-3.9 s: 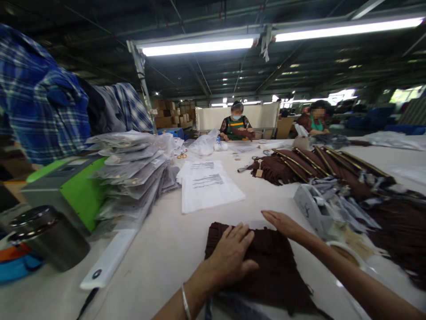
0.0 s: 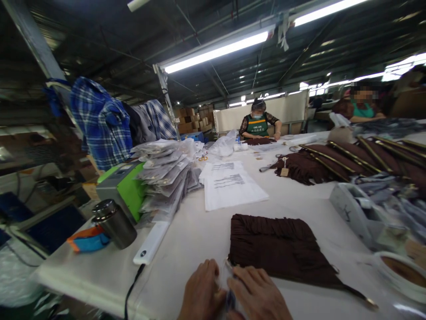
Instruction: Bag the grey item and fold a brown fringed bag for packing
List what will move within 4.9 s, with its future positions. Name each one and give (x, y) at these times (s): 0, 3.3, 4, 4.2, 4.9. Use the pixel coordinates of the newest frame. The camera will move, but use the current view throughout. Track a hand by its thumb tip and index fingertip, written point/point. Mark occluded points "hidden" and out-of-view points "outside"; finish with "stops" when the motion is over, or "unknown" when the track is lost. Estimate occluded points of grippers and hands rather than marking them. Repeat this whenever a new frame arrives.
brown fringed bag: (278, 250) (265, 220) (262, 222) (264, 221) (259, 226)
left hand: (216, 291)/(219, 282) (249, 237)/(240, 221) (220, 222)/(223, 225) (231, 223)/(232, 223) (234, 233)/(233, 229)

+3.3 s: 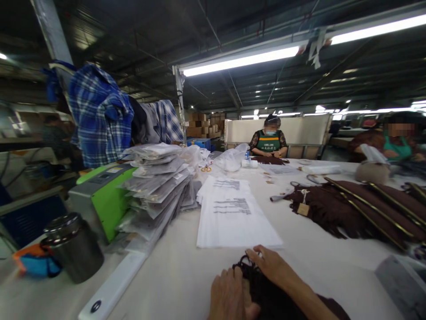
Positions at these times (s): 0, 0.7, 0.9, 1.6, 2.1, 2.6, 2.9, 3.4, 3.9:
brown fringed bag: (283, 298) (281, 312) (287, 315) (271, 304) (275, 315) outside outside outside outside
left hand: (251, 310)/(240, 275) (213, 279)/(217, 285) (228, 286)/(230, 286) (230, 301)/(230, 292) (225, 285)/(221, 272) (230, 275)/(221, 260) (225, 275)/(216, 260) (237, 288)/(238, 272) (271, 314)/(256, 268)

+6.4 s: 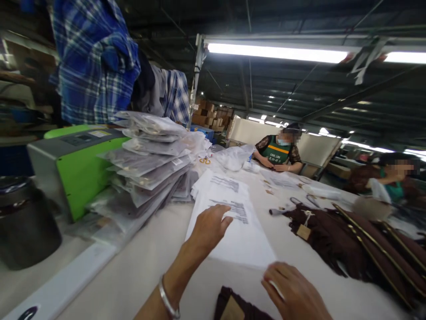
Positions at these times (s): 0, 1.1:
left hand: (228, 219)/(230, 210) (228, 239)/(229, 238)

